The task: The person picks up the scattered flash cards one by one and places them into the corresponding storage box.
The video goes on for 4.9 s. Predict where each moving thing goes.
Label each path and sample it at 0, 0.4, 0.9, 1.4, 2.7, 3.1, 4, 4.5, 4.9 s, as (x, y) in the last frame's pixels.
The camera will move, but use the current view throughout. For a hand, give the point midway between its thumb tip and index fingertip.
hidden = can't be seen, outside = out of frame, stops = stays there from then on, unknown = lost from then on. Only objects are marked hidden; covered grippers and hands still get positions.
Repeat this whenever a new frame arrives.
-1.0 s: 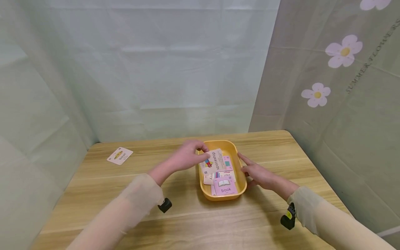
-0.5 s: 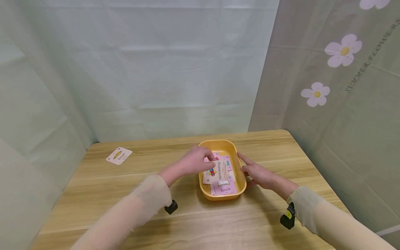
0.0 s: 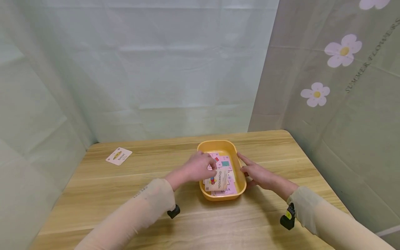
left hand: (208, 174) (208, 178) (208, 176) (210, 164) (177, 148) (161, 146) (125, 155) (115, 161) (116, 165)

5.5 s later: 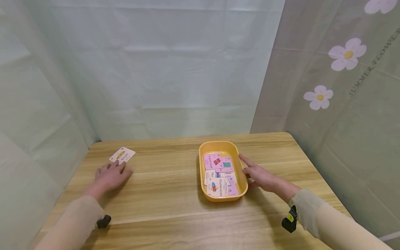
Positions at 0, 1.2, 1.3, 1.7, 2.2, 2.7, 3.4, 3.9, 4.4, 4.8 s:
cream "boat" flash card: (123, 156) (140, 162) (142, 163) (153, 165) (160, 168) (160, 167) (160, 168) (160, 167) (157, 167) (155, 166)
left hand: (120, 167) (134, 175) (136, 176) (144, 180) (148, 177) (147, 168) (149, 168) (149, 169) (146, 168) (142, 164)

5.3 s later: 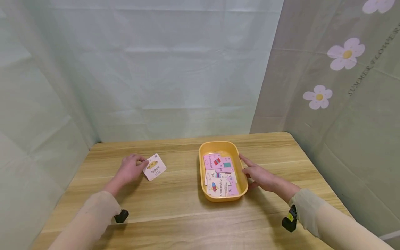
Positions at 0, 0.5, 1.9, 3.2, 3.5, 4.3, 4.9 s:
cream "boat" flash card: (153, 167) (152, 163) (169, 153) (203, 157) (214, 162) (222, 171) (220, 174)
left hand: (139, 163) (138, 158) (154, 149) (191, 151) (203, 155) (214, 162) (209, 165)

